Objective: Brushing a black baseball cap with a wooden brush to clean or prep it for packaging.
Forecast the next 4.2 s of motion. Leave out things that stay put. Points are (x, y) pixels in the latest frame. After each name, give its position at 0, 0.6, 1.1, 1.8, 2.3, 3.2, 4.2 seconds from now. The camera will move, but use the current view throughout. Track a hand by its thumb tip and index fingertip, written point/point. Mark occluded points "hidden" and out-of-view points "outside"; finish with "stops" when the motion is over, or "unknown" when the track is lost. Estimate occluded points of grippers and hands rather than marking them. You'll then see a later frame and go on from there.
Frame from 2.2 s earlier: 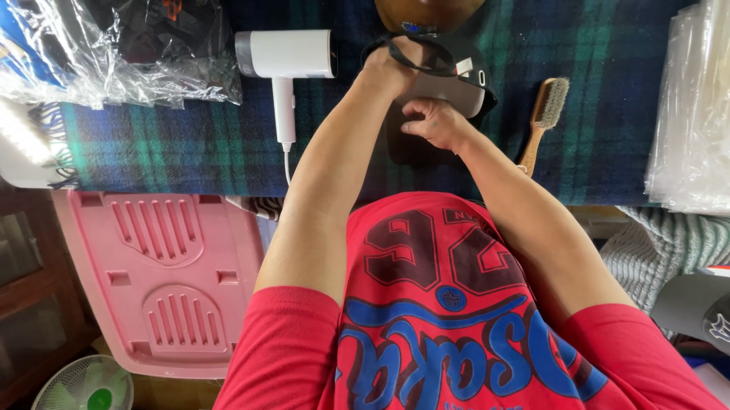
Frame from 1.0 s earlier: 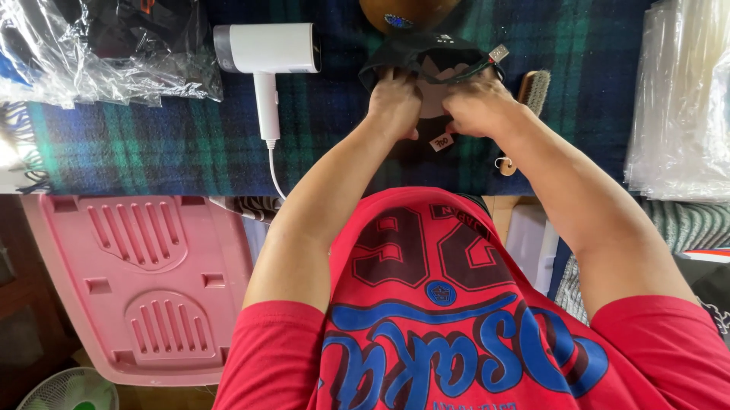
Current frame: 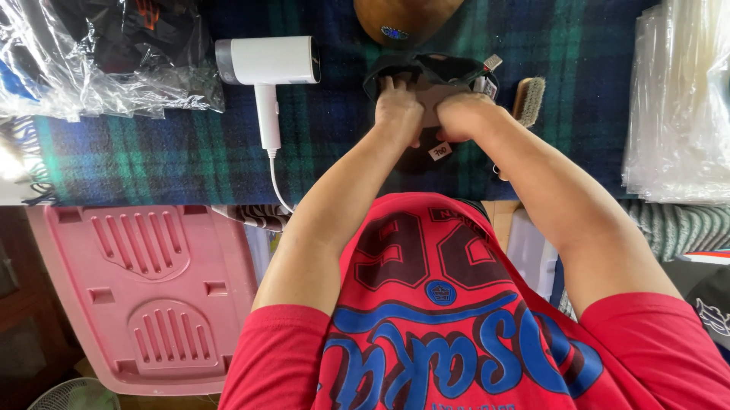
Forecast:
black baseball cap: (428, 105) (425, 102) (425, 101) (413, 107) (412, 110) (430, 127) outside
left hand: (419, 148)/(412, 111) (424, 143)/(412, 114) (416, 148)/(416, 118) (400, 150)/(384, 107) (399, 151)/(385, 109) (413, 161)/(404, 152) outside
right hand: (437, 138)/(447, 127) (444, 116)/(447, 118) (446, 127)/(453, 101) (428, 124)/(447, 91) (425, 129)/(452, 90) (453, 81)/(435, 73) outside

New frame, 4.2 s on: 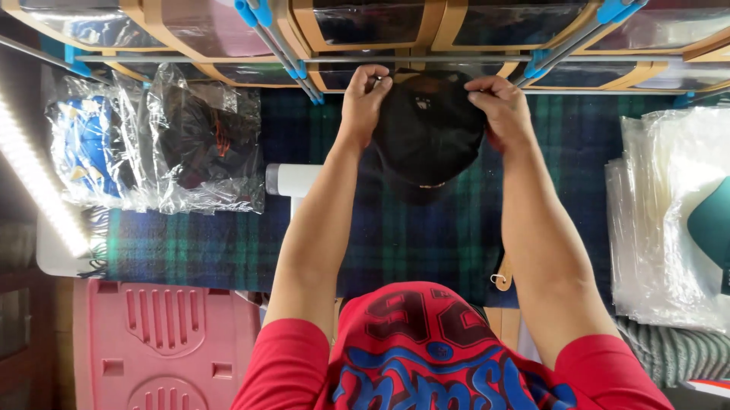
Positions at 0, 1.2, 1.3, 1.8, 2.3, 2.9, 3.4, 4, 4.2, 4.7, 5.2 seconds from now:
black baseball cap: (428, 134) (415, 205) (415, 200) (417, 191) (414, 198) (414, 200) (419, 195) stops
wooden brush: (505, 268) (505, 268) (505, 268) (505, 268) (505, 268) (505, 268) (519, 217) (542, 193) (470, 207) (473, 202) (479, 166)
left hand: (389, 81)/(388, 76) (382, 166)/(383, 147) (384, 154)/(392, 143) (375, 224)/(370, 211) (369, 217)/(351, 196) (387, 147)/(389, 132) (375, 231)/(357, 212) (387, 220)/(356, 192) (380, 230)/(377, 221) (429, 213)/(401, 180) (397, 182)/(393, 155)
right hand: (470, 96)/(468, 87) (464, 175)/(462, 148) (446, 158)/(442, 142) (444, 234)/(451, 219) (460, 214)/(468, 194) (462, 157)/(445, 141) (503, 233)/(519, 235) (540, 213)/(558, 186) (479, 224)/(485, 203) (477, 210)/(477, 199) (489, 175)/(495, 155)

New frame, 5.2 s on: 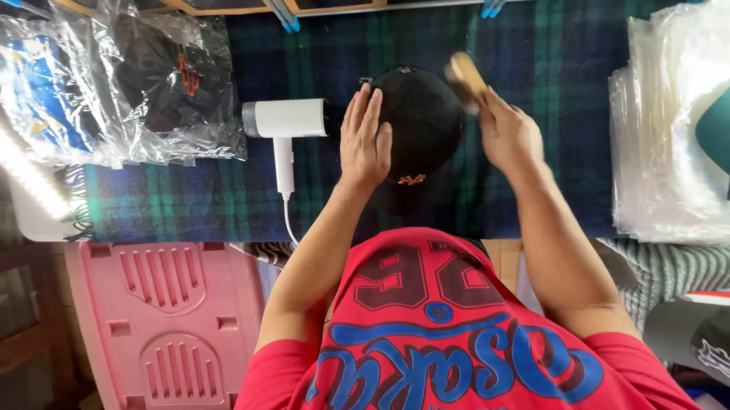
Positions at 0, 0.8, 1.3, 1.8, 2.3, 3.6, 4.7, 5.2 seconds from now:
wooden brush: (471, 87) (431, 128) (469, 144) (475, 107) (458, 86) (479, 134) (486, 103) (445, 69)
left hand: (387, 123)/(381, 92) (369, 92)/(374, 81) (370, 90)/(375, 81) (409, 123)/(387, 89) (399, 126)/(371, 89) stops
right hand: (483, 109)/(488, 88) (452, 162)/(451, 137) (474, 163)/(473, 150) (488, 136)/(487, 115) (475, 100)/(469, 96) (485, 151)/(485, 146) (495, 129)/(493, 118) (465, 95)/(459, 84)

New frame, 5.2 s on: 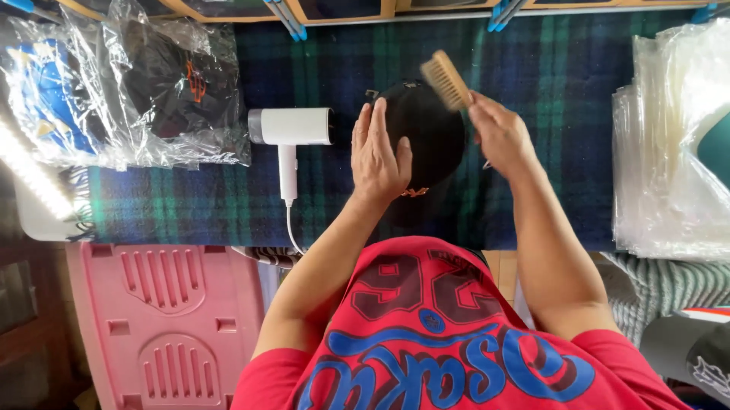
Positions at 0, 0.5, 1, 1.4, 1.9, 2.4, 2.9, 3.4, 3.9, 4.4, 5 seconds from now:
wooden brush: (452, 87) (408, 96) (370, 71) (382, 81) (388, 82) (366, 76) (384, 52) (346, 150) (364, 136) (397, 132) (397, 146)
left hand: (404, 138)/(380, 102) (433, 137)/(407, 101) (365, 84)/(347, 91) (359, 89)/(364, 93) (367, 87)/(371, 83) (358, 81)/(338, 90) (369, 57)/(361, 74) (338, 171)/(342, 179) (356, 168)/(359, 167) (386, 163)/(378, 171) (393, 180)/(392, 178)
right hand: (471, 110)/(464, 98) (423, 152)/(429, 128) (403, 166)/(399, 159) (402, 168)/(399, 160) (405, 167)/(400, 159) (403, 167)/(399, 159) (410, 164)/(407, 158) (425, 101)/(431, 87) (412, 94)/(411, 73) (429, 86)/(423, 78) (433, 77)/(427, 81)

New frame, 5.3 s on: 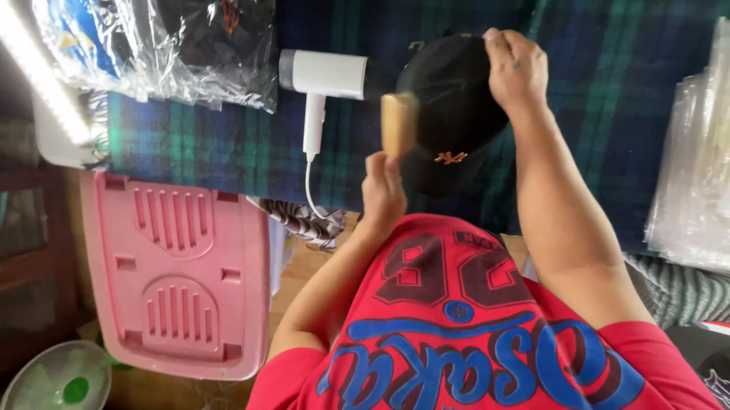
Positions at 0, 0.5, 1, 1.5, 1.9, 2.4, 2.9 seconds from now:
wooden brush: (396, 132) (445, 112) (386, 131) (384, 85) (382, 113) (401, 80) (520, 53)
left hand: (390, 162)/(388, 160) (429, 141)/(419, 147) (377, 156)/(379, 156) (371, 108)/(373, 117) (373, 135)/(379, 147) (414, 119)/(410, 123) (426, 127)/(402, 91)
right hand: (493, 30)/(499, 61) (494, 30)/(498, 61) (492, 31)/(502, 64) (491, 31)/(484, 44) (493, 31)/(487, 43) (430, 143)/(429, 104) (547, 67)/(537, 65)

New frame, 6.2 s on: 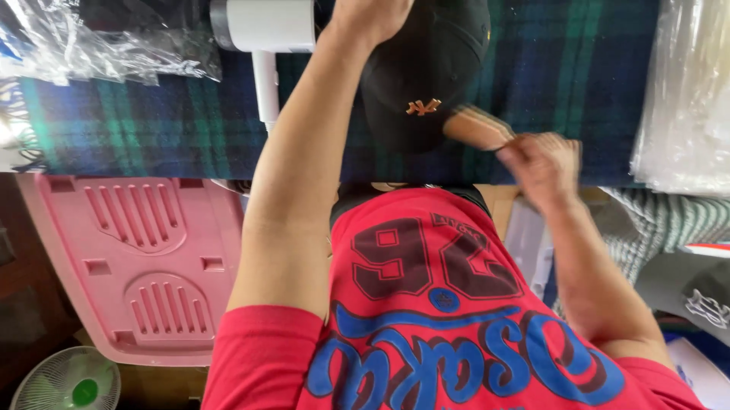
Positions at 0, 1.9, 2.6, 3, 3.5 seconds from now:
wooden brush: (485, 132) (442, 119) (439, 94) (436, 108) (476, 116)
left hand: (408, 2)/outside outside (339, 7)/outside (370, 129)/(373, 125) (368, 130)/(372, 131)
right hand: (506, 138)/(515, 137) (470, 129)/(471, 112) (474, 118)/(478, 111) (467, 123)/(474, 119) (485, 141)/(495, 135)

